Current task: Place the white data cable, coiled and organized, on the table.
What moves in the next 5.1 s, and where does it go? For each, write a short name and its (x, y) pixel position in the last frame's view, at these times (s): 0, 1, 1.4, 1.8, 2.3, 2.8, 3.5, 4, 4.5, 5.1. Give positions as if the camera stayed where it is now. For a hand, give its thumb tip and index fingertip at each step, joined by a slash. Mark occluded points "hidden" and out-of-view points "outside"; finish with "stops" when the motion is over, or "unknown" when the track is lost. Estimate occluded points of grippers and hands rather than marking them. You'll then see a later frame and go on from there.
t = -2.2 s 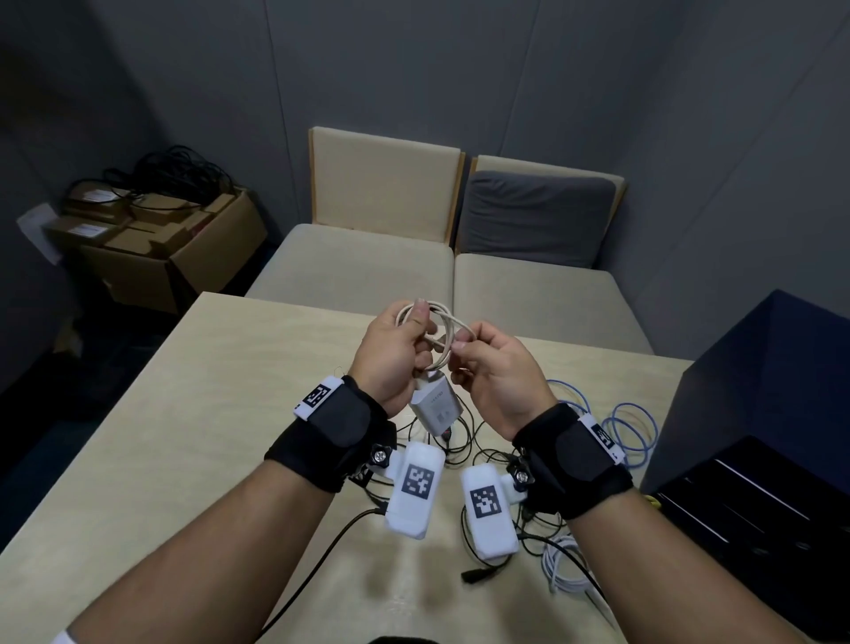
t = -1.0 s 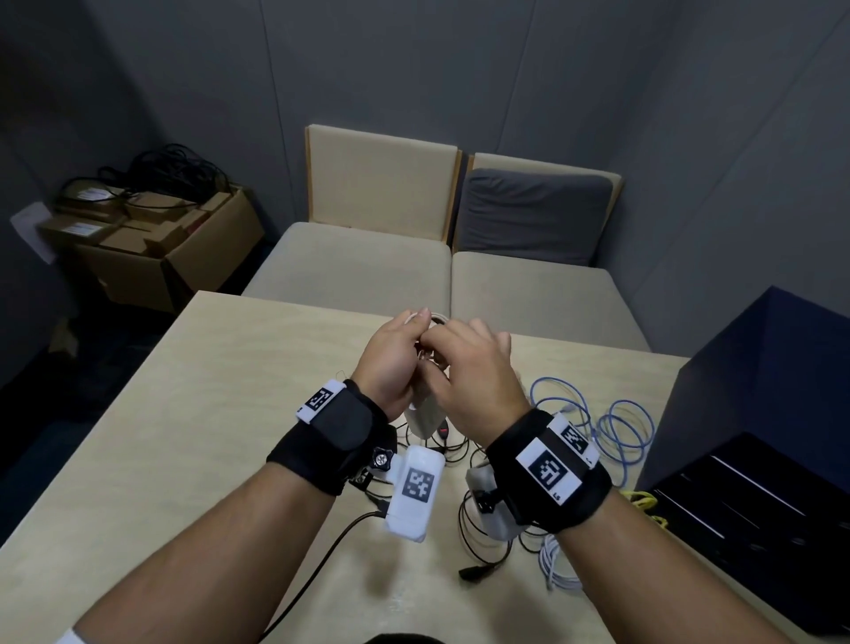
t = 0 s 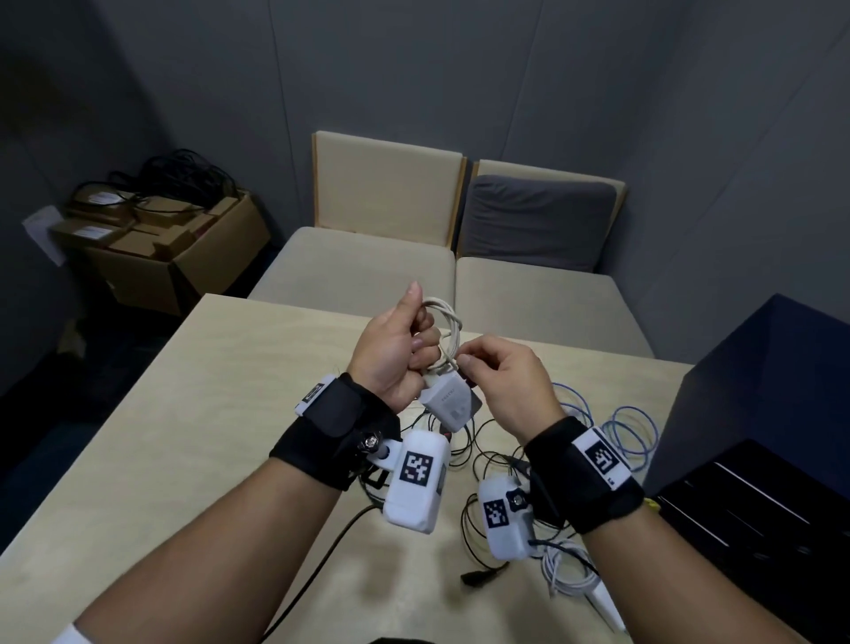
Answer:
white charger with off-white data cable: (445, 363) (446, 355) (440, 360) (438, 382) (441, 359) (440, 359) (443, 363) (418, 409) (439, 519) (553, 641)
left hand: (413, 283)/(415, 316) (427, 291)/(449, 326) (428, 294)/(442, 331) (421, 300)/(446, 320) (413, 291)/(423, 320) (417, 294)/(425, 329) (420, 292)/(427, 323) (364, 369)/(385, 380) (409, 499)/(407, 483) (519, 624)/(523, 603)
right hand: (460, 358)/(453, 363) (455, 354)/(479, 335) (454, 353)/(450, 336) (431, 358)/(430, 357) (438, 374)/(441, 383) (435, 396)/(447, 377) (442, 427)/(441, 370) (430, 453)/(447, 407) (465, 547)/(472, 514) outside

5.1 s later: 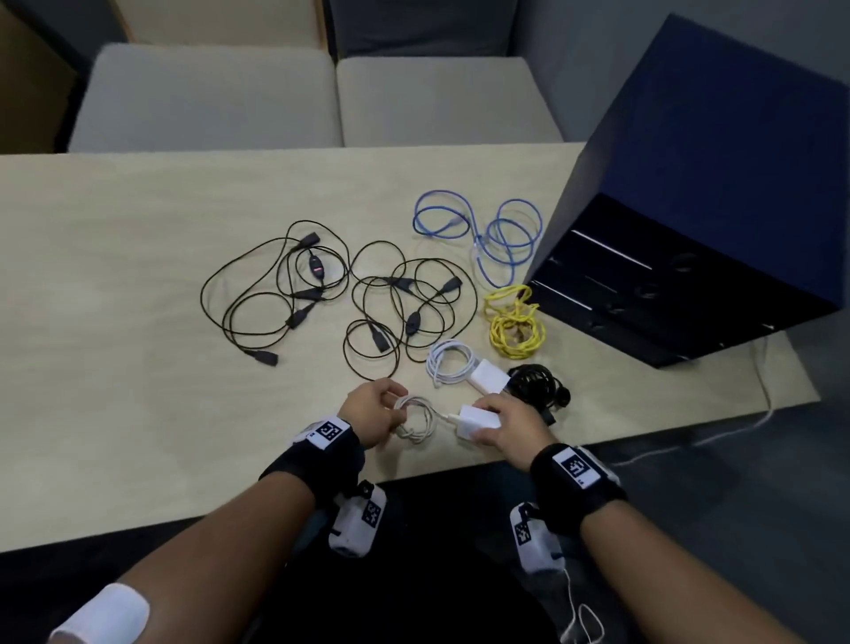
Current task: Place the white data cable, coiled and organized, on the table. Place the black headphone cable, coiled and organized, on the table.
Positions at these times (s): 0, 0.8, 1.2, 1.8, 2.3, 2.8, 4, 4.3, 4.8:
black headphone splitter cable: (276, 288) (276, 288) (276, 288) (276, 288) (280, 282) (267, 275) (378, 144) (434, 170) (352, 173)
left hand: (401, 416)/(405, 400) (411, 390)/(400, 384) (372, 371)/(367, 368) (259, 295)/(266, 288) (252, 284)/(257, 277) (237, 302)/(243, 297) (265, 94)/(268, 98) (451, 156)/(430, 138) (277, 110)/(296, 120)
right hand: (471, 437)/(471, 416) (472, 431)/(469, 395) (462, 382)/(471, 372) (342, 319)/(352, 315) (320, 279)/(311, 271) (299, 248)/(309, 245) (487, 51)/(480, 80) (467, 88)/(474, 109) (463, 97)/(460, 118)

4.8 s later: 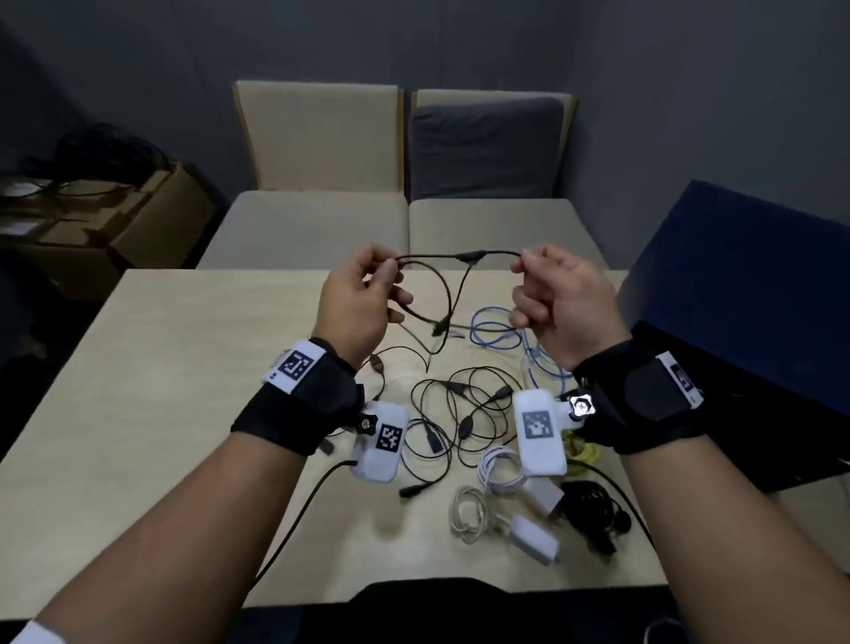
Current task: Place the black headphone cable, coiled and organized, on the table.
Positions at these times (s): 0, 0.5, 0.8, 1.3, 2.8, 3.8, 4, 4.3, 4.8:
black headphone splitter cable: (436, 303) (390, 295) (393, 278) (345, 321) (403, 209) (363, 325) (366, 323) (380, 306) (366, 294)
left hand: (386, 259)/(401, 267) (333, 276)/(323, 287) (297, 266)/(297, 282) (342, 253)/(330, 267) (208, 227)/(203, 220) (353, 283)/(362, 277) (365, 273)/(380, 269) (332, 263)/(334, 261) (313, 207)/(310, 230)
right hand: (524, 254)/(522, 269) (511, 214)/(519, 216) (563, 167)/(566, 174) (424, 248)/(451, 204) (534, 37)/(495, 56) (480, 209)/(521, 189) (362, 312)/(363, 268) (409, 251)/(417, 257) (363, 282)/(366, 267)

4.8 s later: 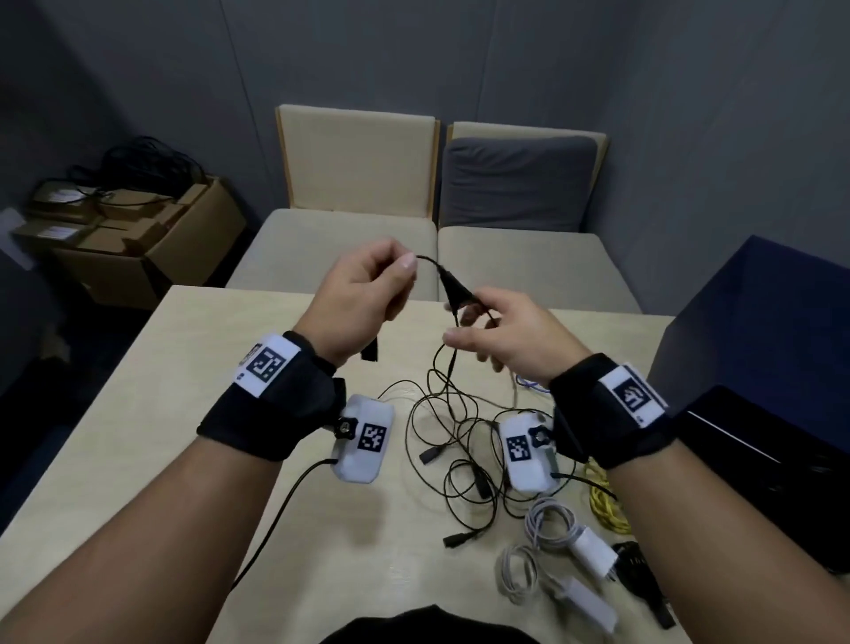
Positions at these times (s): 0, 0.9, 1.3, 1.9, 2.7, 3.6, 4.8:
black headphone splitter cable: (449, 345) (461, 325) (468, 322) (437, 344) (438, 332) (455, 311) (502, 326)
left hand: (408, 256)/(407, 281) (320, 305)/(319, 326) (329, 270)/(357, 294) (357, 256)/(365, 276) (289, 258)/(325, 268) (311, 253)/(364, 250) (284, 351)/(312, 341)
right hand: (445, 332)/(448, 315) (685, 183)/(673, 194) (599, 209)/(591, 221) (509, 273)/(503, 278) (571, 261)/(566, 267) (515, 291)/(543, 301) (609, 272)/(630, 283)

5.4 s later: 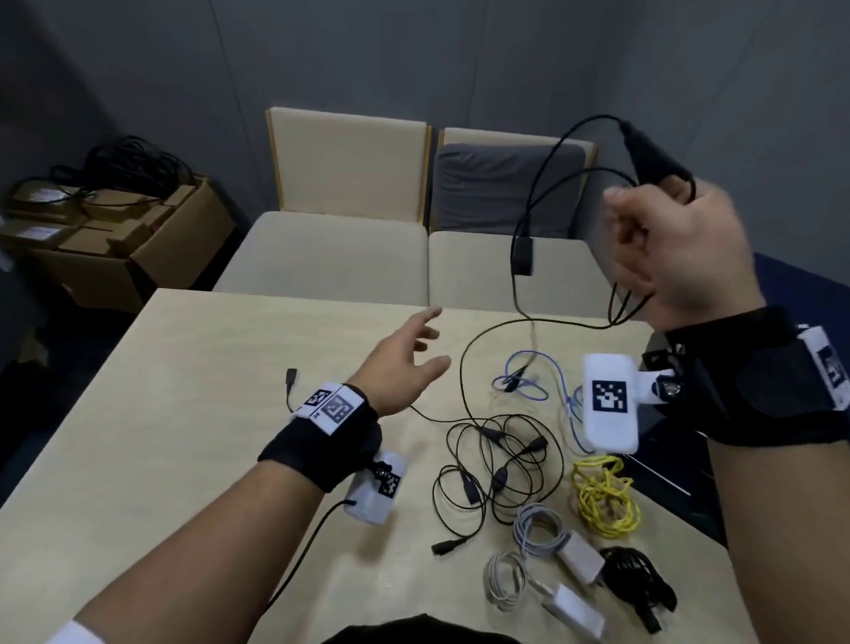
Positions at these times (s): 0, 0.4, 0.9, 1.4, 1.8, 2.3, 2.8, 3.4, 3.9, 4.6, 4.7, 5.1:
black headphone splitter cable: (558, 272) (460, 344) (447, 342) (433, 348) (425, 349) (399, 324) (394, 338) (428, 346) (425, 329) (389, 295) (387, 294) (375, 292)
left hand: (447, 357)/(442, 308) (456, 282)/(464, 257) (429, 305)/(414, 329) (393, 276)/(369, 314) (388, 334)/(382, 367) (362, 246)/(373, 208) (366, 265)/(341, 212) (418, 329)/(434, 355) (435, 320)/(443, 296) (361, 254)/(373, 225) (365, 250)/(379, 219) (371, 255)/(374, 219)
right hand: (609, 191)/(640, 213) (462, 332)/(463, 311) (467, 322)/(458, 293) (460, 298)/(465, 319) (486, 254)/(474, 278) (420, 329)/(423, 350) (419, 389)/(422, 401) (463, 267)/(471, 285) (466, 256)/(472, 288) (414, 367)/(414, 388) (415, 366)/(416, 388) (394, 377)/(405, 391)

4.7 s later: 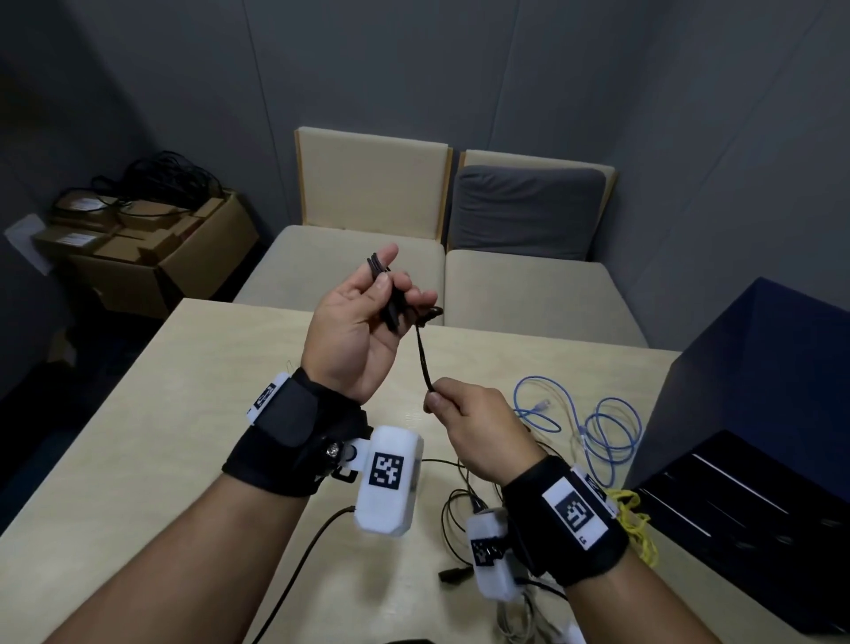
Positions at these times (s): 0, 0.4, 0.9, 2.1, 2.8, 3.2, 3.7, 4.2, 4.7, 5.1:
black headphone splitter cable: (406, 319) (395, 317) (433, 349) (367, 295) (420, 347) (371, 241) (411, 292) (457, 352) (447, 341) (446, 346)
left hand: (387, 276)/(402, 246) (393, 281)/(397, 246) (427, 325)/(458, 341) (374, 286)/(373, 239) (400, 298)/(424, 317) (311, 192)/(362, 176) (385, 264)/(411, 258) (459, 384)/(438, 387) (442, 352)/(413, 379) (442, 356)/(420, 372)
right hand: (431, 391)/(430, 413) (410, 401)/(420, 416) (460, 296)/(473, 311) (409, 390)/(415, 407) (456, 269)/(462, 291) (454, 334)/(459, 363) (464, 345)/(462, 368) (508, 284)/(501, 306) (500, 302)/(494, 324) (449, 359)/(456, 371)

